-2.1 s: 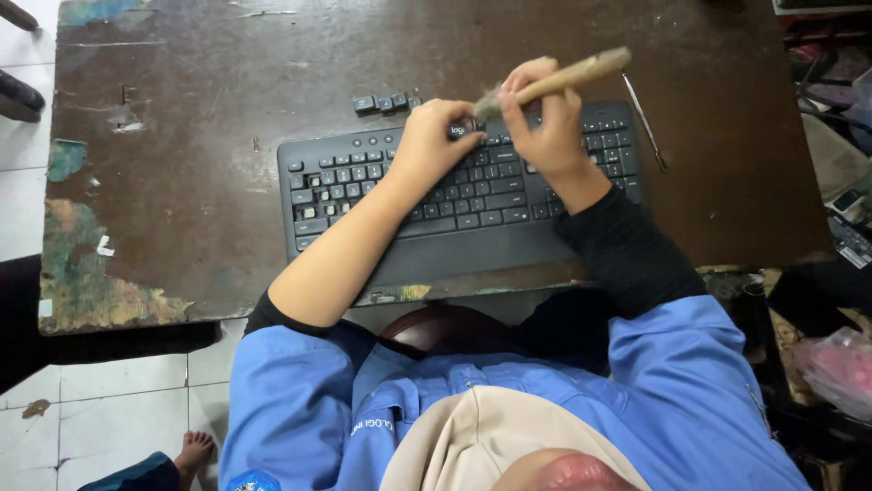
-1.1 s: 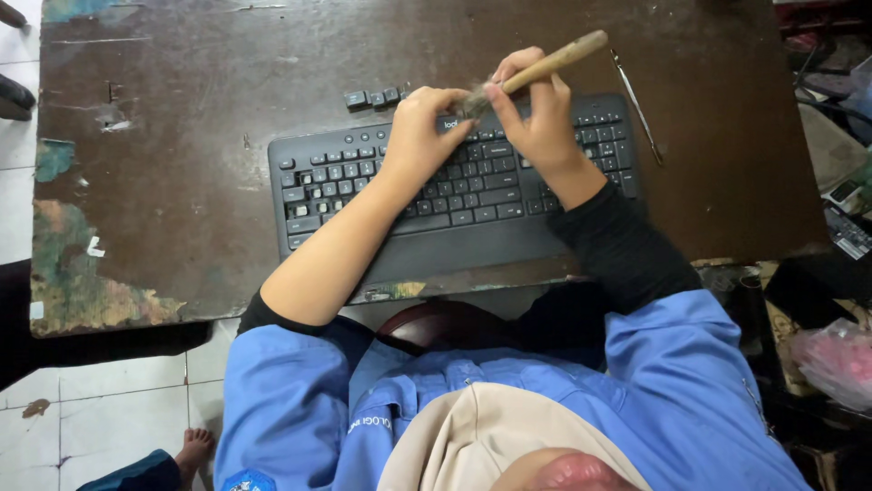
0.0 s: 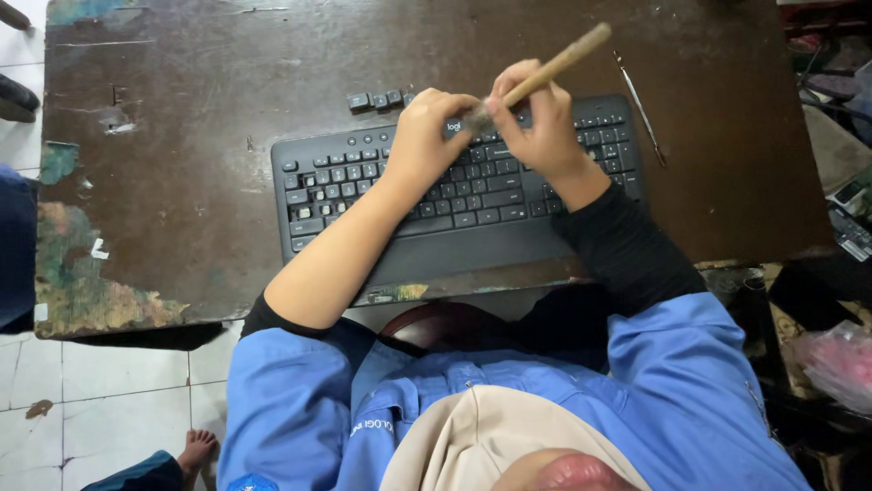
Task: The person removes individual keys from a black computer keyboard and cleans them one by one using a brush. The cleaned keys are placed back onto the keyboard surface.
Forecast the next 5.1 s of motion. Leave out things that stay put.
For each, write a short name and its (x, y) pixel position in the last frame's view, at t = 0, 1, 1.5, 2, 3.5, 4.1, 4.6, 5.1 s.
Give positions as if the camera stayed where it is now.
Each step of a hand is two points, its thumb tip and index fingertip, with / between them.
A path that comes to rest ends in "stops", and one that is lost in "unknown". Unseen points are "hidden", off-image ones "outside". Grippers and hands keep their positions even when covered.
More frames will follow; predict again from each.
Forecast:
wooden-handled paintbrush: (537, 79) (547, 90) (522, 73) (519, 95) (518, 92) (518, 91) (524, 71) (531, 61)
left hand: (477, 121)/(479, 110) (477, 131)/(474, 113) (471, 131)/(477, 115) (475, 130)/(474, 117) (475, 133)/(473, 115) (473, 131)/(478, 92) (477, 134)/(478, 90) (482, 123)/(480, 82)
right hand: (489, 95)/(502, 94) (496, 98)/(508, 99) (487, 92)/(503, 92) (475, 111)/(490, 112) (479, 101)/(495, 101) (478, 104)/(492, 104) (492, 85)/(509, 84) (493, 80)/(504, 76)

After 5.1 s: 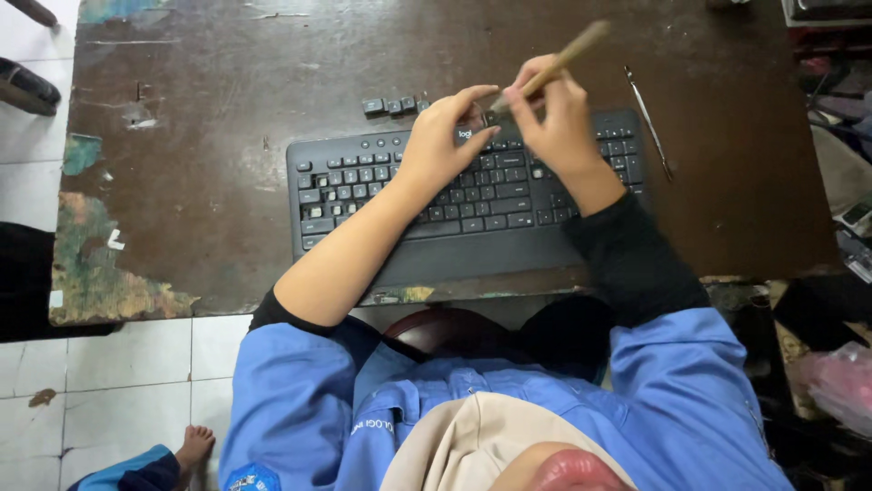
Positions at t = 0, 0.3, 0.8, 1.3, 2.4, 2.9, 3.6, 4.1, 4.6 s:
wooden-handled paintbrush: (545, 74) (589, 80) (529, 91) (531, 100) (531, 91) (543, 81) (587, 76) (559, 115) (544, 133)
black keycap: (488, 117) (483, 116) (484, 114) (474, 117) (483, 117) (475, 121) hidden hidden (462, 111)
left hand: (494, 132)/(495, 92) (488, 132)/(490, 100) (488, 131)/(482, 115) (476, 133)/(476, 114) (483, 134)/(482, 115) (482, 136)/(482, 120) (472, 89)/(472, 101) (464, 96)/(472, 134) (458, 86)/(465, 130)
right hand: (507, 91)/(518, 87) (536, 84)/(541, 85) (504, 93)/(517, 98) (492, 109)/(501, 107) (505, 95)/(517, 95) (503, 95)/(513, 95) (541, 81)/(546, 76) (509, 115)/(514, 107) (502, 130)/(506, 123)

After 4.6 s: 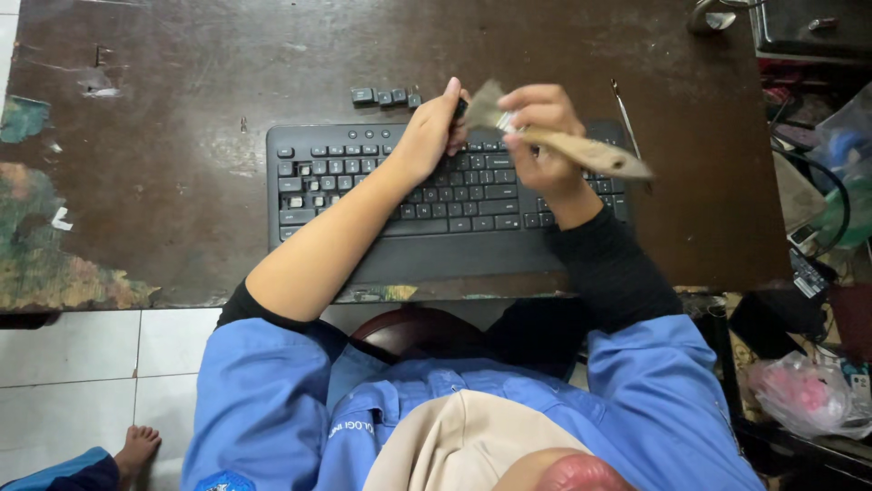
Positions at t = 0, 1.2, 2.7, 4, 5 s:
wooden-handled paintbrush: (548, 136) (523, 93) (511, 151) stops
black keycap: (461, 108) (459, 80) (452, 109) (379, 192) hidden
left hand: (459, 81)/(462, 127) (472, 96)/(465, 76) (442, 111)/(436, 104) (391, 222)/(379, 198) (373, 225)/(362, 199)
right hand: (504, 130)/(508, 124) (517, 115)/(536, 104) (449, 117)/(449, 99) (385, 198)/(383, 189) (407, 105)/(407, 81)

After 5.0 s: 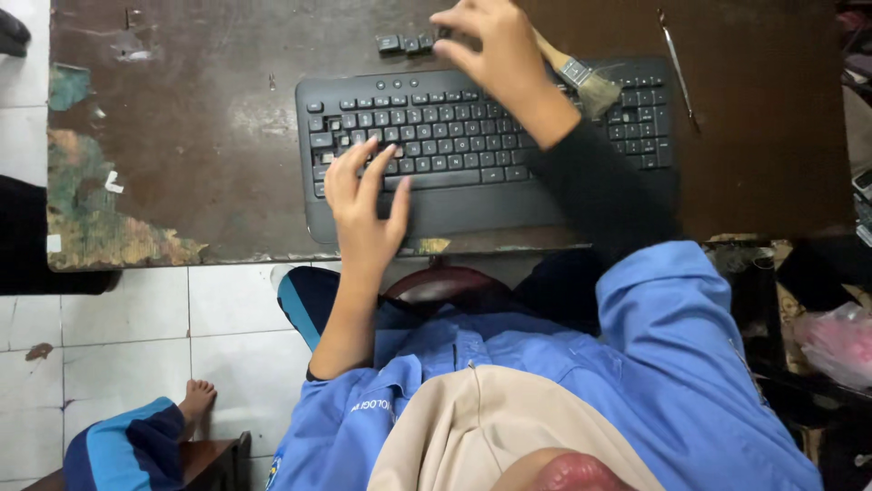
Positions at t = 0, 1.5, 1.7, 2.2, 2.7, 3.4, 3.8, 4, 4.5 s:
wooden-handled paintbrush: (561, 63) outside outside (569, 28) (588, 35) (586, 27) (588, 19) (579, 50) (600, 26)
black keycap: (444, 34) (461, 24) (464, 24) hidden hidden (471, 61) (480, 54) stops
left hand: (404, 178)/(392, 151) (463, 39)/(464, 3) (460, 33)/(464, 3) (459, 32)/(480, 19) (460, 35)/(479, 19) (482, 69)/(489, 56) (484, 71)/(490, 35) (484, 74)/(485, 58) (482, 73)/(488, 38)
right hand: (434, 50)/(434, 24) outside (559, 5)/outside (515, 44)/(526, 31) (532, 47)/(546, 31) (526, 43)/(543, 26) (536, 28)/(547, 17) (521, 59)/(535, 45) (539, 35)/(550, 25)

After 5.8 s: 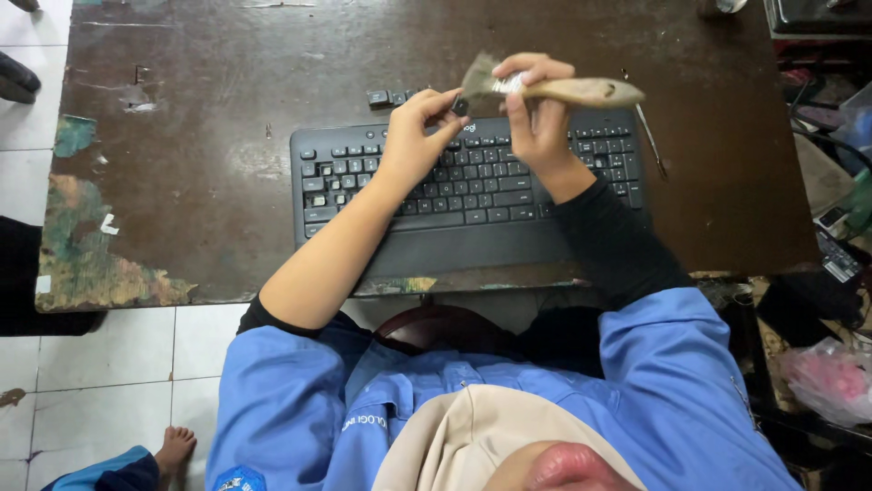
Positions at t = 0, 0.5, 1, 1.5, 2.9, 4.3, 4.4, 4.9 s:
wooden-handled paintbrush: (545, 89) (537, 76) (537, 81) (526, 92) (534, 75) (542, 76) (550, 92) (529, 112)
right hand: (510, 92)/(522, 80) (507, 83)/(514, 77) (504, 90)/(512, 82) (495, 103)/(506, 90) (504, 83)/(512, 75) (510, 83)/(519, 79) (509, 94)/(518, 82) (491, 117)/(499, 106)

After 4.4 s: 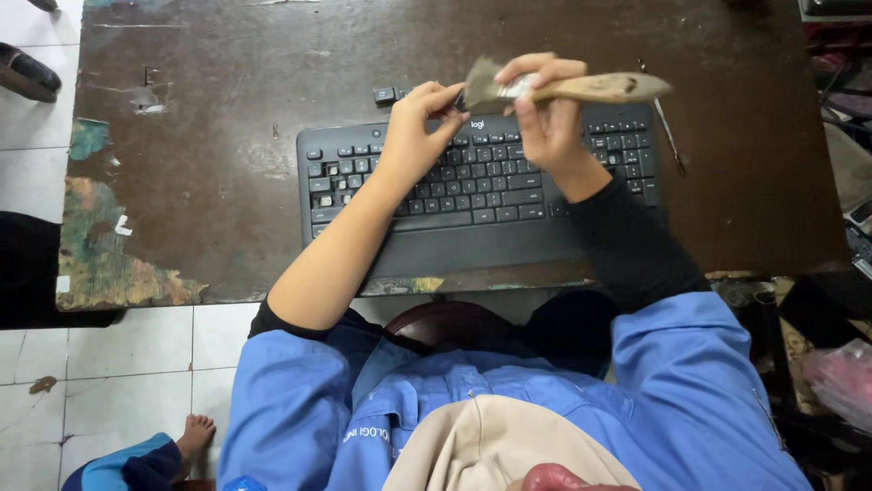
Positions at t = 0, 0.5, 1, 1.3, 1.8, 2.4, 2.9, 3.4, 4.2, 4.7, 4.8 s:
wooden-handled paintbrush: (559, 89) (536, 110) (548, 82) (528, 82) (522, 99) (521, 109) (534, 92) (543, 70) (540, 94) (550, 81) (534, 102)
left hand: (466, 117)/(476, 90) (458, 115)/(470, 95) (462, 113)/(470, 86) (459, 113)/(469, 96) (456, 118)/(468, 102) (454, 119)/(467, 97) (458, 113)/(465, 93) (464, 116)/(469, 92) (457, 116)/(463, 106) (459, 115)/(466, 90) (455, 116)/(457, 109)
right hand: (516, 91)/(525, 79) (497, 115)/(505, 104) (512, 88)/(521, 81) (500, 94)/(505, 82) (491, 113)/(498, 105) (490, 119)/(498, 109) (494, 101)/(503, 91) (507, 78)/(513, 69) (500, 101)/(511, 87) (510, 89)/(520, 79) (495, 107)/(504, 95)

